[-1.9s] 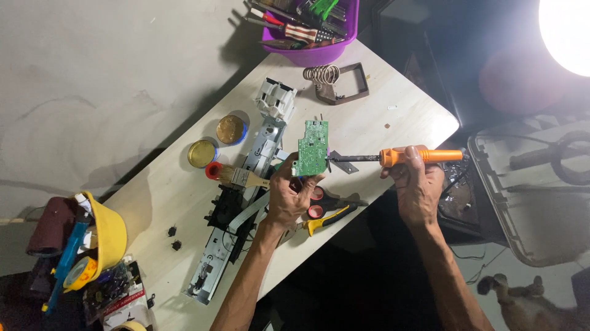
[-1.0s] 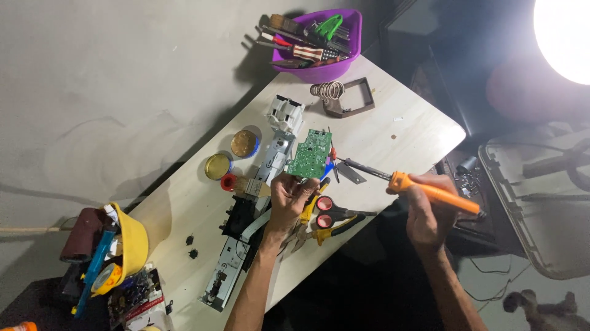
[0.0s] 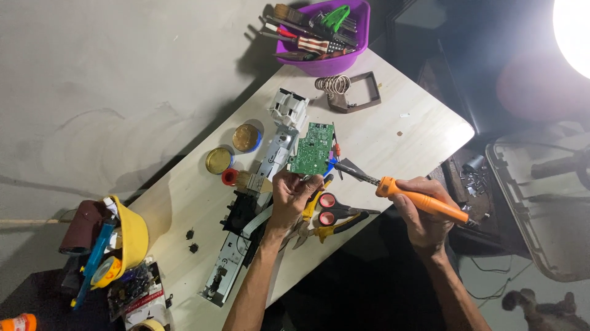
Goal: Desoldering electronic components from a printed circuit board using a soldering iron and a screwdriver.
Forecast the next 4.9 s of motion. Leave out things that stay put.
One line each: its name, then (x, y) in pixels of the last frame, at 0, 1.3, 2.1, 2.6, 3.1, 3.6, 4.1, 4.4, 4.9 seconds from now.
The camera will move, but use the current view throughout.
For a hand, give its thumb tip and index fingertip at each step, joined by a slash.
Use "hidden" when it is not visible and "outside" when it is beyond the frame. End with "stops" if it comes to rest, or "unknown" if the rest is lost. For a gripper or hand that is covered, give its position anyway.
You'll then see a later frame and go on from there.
orange soldering iron: (396, 192) (396, 195) (387, 205) (387, 204) (383, 205) stops
left hand: (321, 178)/(318, 170) (322, 180)/(318, 168) (315, 181)/(310, 170) (320, 179)/(312, 166) (324, 176)/(312, 159) (321, 177)/(310, 159) (323, 177)/(321, 166) (314, 176)/(307, 169) (314, 176)/(306, 167)
right hand: (397, 190)/(402, 183) (394, 193)/(401, 188) (378, 207)/(385, 195) (380, 207)/(387, 193) (376, 207)/(382, 196) stops

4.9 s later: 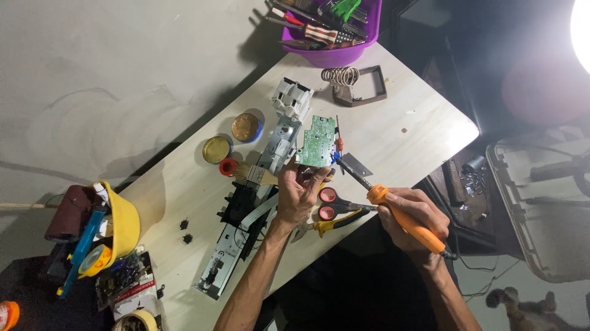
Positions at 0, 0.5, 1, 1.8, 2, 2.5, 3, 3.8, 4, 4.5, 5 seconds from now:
orange soldering iron: (386, 203) (386, 204) (386, 204) (381, 204) (386, 205) (377, 206) (375, 204) stops
left hand: (316, 170)/(308, 161) (317, 169)/(307, 156) (317, 171)/(306, 156) (327, 173)/(323, 160) (321, 164)/(315, 154) (321, 169)/(311, 156) (324, 171)/(316, 154) (321, 168)/(310, 155) stops
right hand: (379, 207)/(389, 196) (378, 206)/(388, 196) (378, 206)/(388, 195) (369, 207)/(376, 199) (375, 208)/(384, 200) (367, 210)/(373, 204) (366, 211)/(372, 205) (365, 210)/(368, 202) stops

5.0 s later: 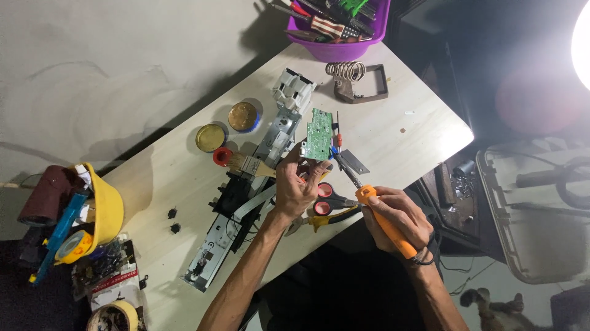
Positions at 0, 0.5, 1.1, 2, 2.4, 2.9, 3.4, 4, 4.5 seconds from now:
orange soldering iron: (372, 203) (371, 203) (371, 203) (389, 197) (397, 193) (393, 189) (390, 189) (399, 188) (396, 188)
right hand: (365, 208)/(368, 200) (363, 207)/(367, 200) (362, 208)/(366, 202) (383, 202)/(392, 192) (398, 194)/(405, 185) (393, 194)/(401, 184) (388, 191)/(396, 183) (403, 189)/(408, 182) (400, 189)/(406, 181)

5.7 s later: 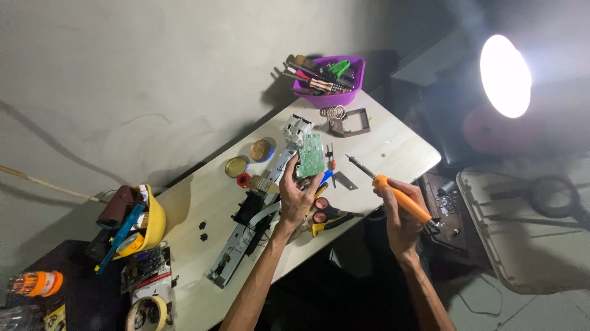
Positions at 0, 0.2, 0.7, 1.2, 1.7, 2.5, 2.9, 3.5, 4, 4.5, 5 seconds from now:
green circuit board: (311, 155) (303, 165) (292, 209) (285, 232) (285, 226) (326, 182) (337, 175) stops
orange soldering iron: (387, 188) (387, 167) (372, 117) (353, 112) (357, 117) stops
left hand: (324, 175)/(303, 153) (320, 186)/(299, 165) (305, 230)/(282, 208) (293, 249)/(282, 230) (290, 240)/(283, 226) (336, 196)/(318, 187) (343, 188)/(324, 178) stops
right hand: (384, 185)/(390, 177) (383, 165)/(389, 157) (362, 112)/(367, 114) (342, 110)/(350, 109) (337, 177)/(342, 172) (354, 183)/(352, 179) (358, 177)/(357, 174) stops

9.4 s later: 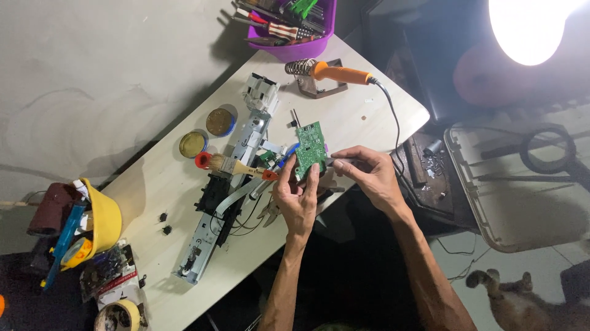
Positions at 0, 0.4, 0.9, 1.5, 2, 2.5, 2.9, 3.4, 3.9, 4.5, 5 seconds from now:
right hand: (333, 161)/(332, 152) (333, 161)/(333, 157) (334, 158)/(334, 156) (333, 159)/(333, 158) (331, 162)/(332, 160) (331, 160)/(332, 158) (330, 160)/(331, 158) (329, 161)/(329, 160) (332, 158)/(332, 157) (331, 160)/(332, 158) (343, 154)/(339, 154)

